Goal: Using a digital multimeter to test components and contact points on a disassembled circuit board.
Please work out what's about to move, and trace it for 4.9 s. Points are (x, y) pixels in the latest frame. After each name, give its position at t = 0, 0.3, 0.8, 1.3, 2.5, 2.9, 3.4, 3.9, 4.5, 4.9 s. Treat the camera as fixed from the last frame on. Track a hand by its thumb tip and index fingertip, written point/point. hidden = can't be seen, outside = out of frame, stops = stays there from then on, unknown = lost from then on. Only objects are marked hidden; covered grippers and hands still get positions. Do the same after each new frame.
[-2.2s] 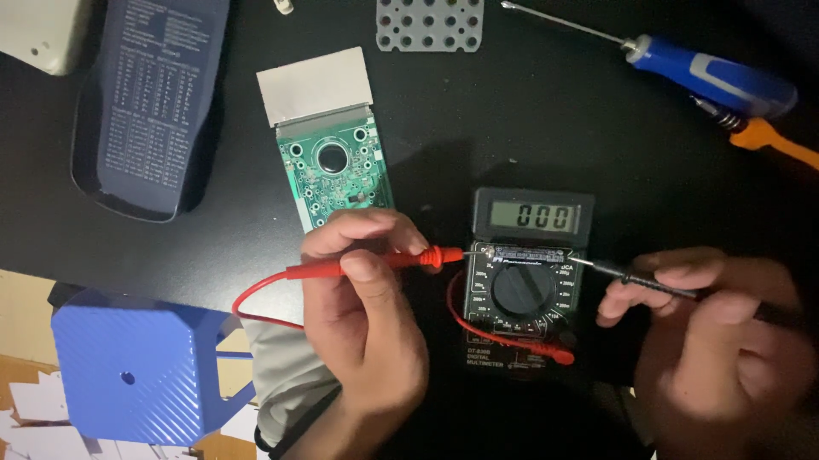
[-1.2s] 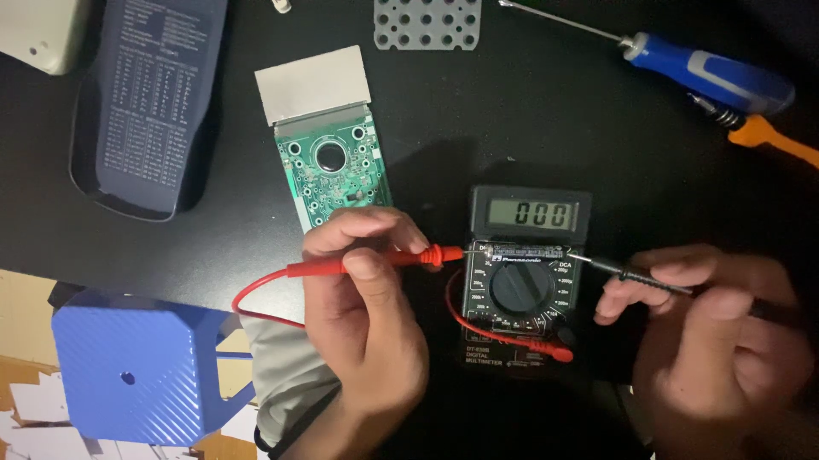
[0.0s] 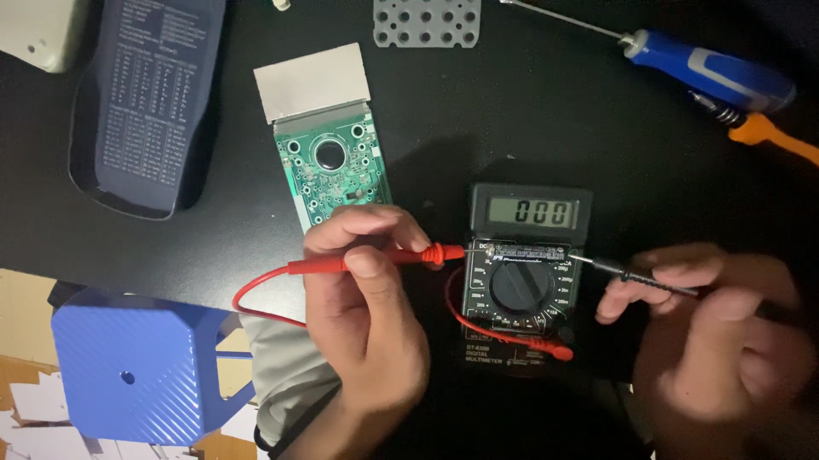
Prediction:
left hand: (358, 254)/(386, 227) (362, 255)/(388, 225) (367, 252)/(391, 222) (369, 251)/(393, 221) (367, 253)/(392, 225) (367, 252)/(393, 224) (367, 250)/(393, 224) (368, 254)/(393, 224) (367, 252)/(392, 224) (336, 249)/(378, 226)
right hand: (725, 291)/(681, 285) (733, 291)/(684, 288) (735, 294)/(694, 287) (734, 291)/(698, 282) (740, 293)/(687, 277) (738, 290)/(688, 280) (739, 292)/(691, 276) (739, 289)/(685, 278) (728, 286)/(681, 290) (760, 292)/(696, 280)

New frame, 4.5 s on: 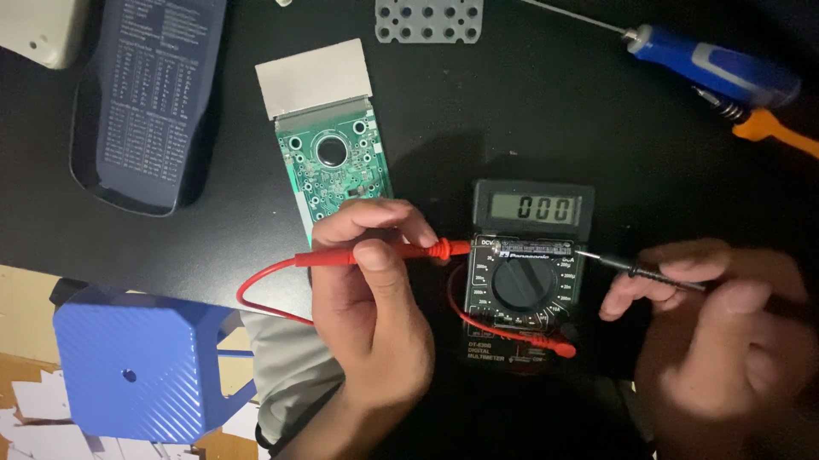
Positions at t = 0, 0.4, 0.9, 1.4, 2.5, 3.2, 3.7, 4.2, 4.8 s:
red multimeter probe: (386, 253) (374, 252) (363, 381) (426, 437) (432, 456) (441, 459) (426, 440) (381, 282) (381, 244)
black multimeter probe: (672, 281) (682, 282) (741, 335) (607, 337) (602, 339) (604, 340) (616, 358) (758, 278) (690, 287)
black digital multimeter: (526, 272) (526, 272) (526, 272) (518, 289) (514, 285) (516, 282) (519, 282) (527, 272) (527, 272)
left hand: (368, 247)/(393, 219) (336, 244)/(379, 221) (304, 357)/(381, 404) (433, 459)/(469, 454) outside outside outside/(488, 451) (318, 290)/(380, 292) (335, 236)/(381, 236)
right hand: (731, 282)/(684, 286) (764, 288)/(699, 276) (671, 294)/(631, 296) (499, 263)/(526, 320) (505, 258)/(520, 357) (514, 264)/(523, 346) (514, 272)/(541, 328) (807, 315)/(762, 238) (731, 274)/(670, 284)

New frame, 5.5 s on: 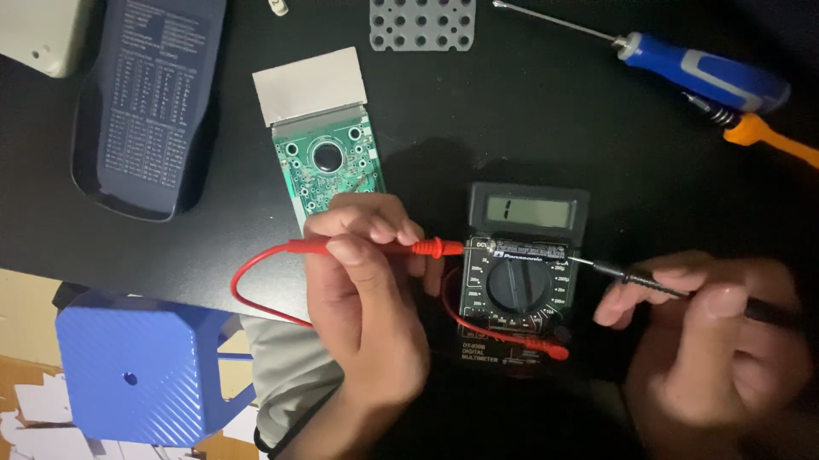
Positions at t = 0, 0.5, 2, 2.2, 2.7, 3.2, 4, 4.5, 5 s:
black multimeter probe: (672, 290) (671, 291) (672, 292) (672, 291) (676, 293) (683, 297) stops

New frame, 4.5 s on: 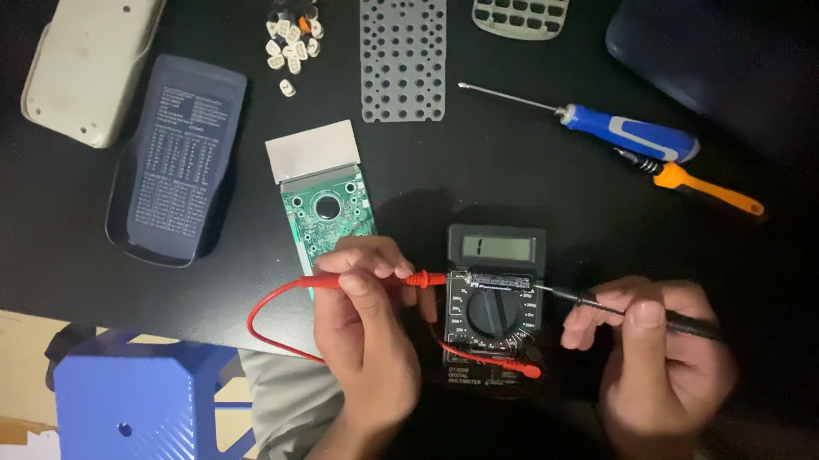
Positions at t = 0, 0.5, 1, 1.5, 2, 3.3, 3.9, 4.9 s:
red multimeter probe: (377, 280) (380, 278) (378, 279) (383, 274) (388, 265) (388, 271) (383, 274) (381, 275)
black Panasonic battery: (499, 281) (501, 278) (501, 279) (505, 272) (511, 259) (511, 263) (506, 268) (503, 268)

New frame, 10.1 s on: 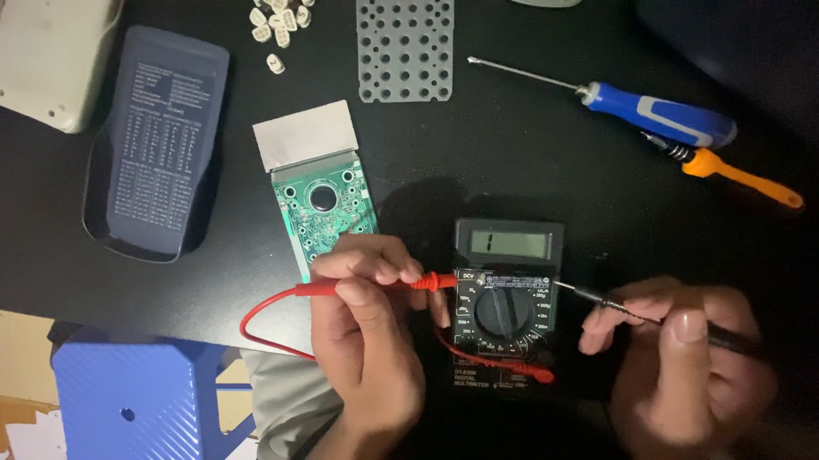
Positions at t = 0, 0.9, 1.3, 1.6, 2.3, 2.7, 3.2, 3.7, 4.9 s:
red multimeter probe: (380, 285) (380, 287) (379, 287) (380, 284) (378, 283) (372, 293) (381, 428) (397, 435) (372, 307)
black multimeter probe: (653, 318) (655, 322) (655, 323) (651, 317) (651, 318) (687, 318) (603, 395) (520, 373) (663, 332)
black digital multimeter: (505, 305) (505, 305) (505, 305) (505, 305) (505, 305) (505, 305) (505, 305) (492, 322) (496, 333)
left hand: (346, 282)/(388, 282) (343, 290)/(385, 283) (342, 290)/(383, 283) (346, 282)/(386, 280) (346, 281)/(385, 278) (333, 290)/(373, 287) (336, 428)/(411, 443) outside (320, 315)/(373, 306)
right hand: (680, 313)/(635, 310) (686, 320)/(643, 313) (689, 323)/(645, 313) (686, 317)/(643, 307) (677, 312)/(631, 307) (740, 322)/(695, 317) (504, 327)/(543, 366) (477, 317)/(506, 384) (695, 340)/(646, 316)

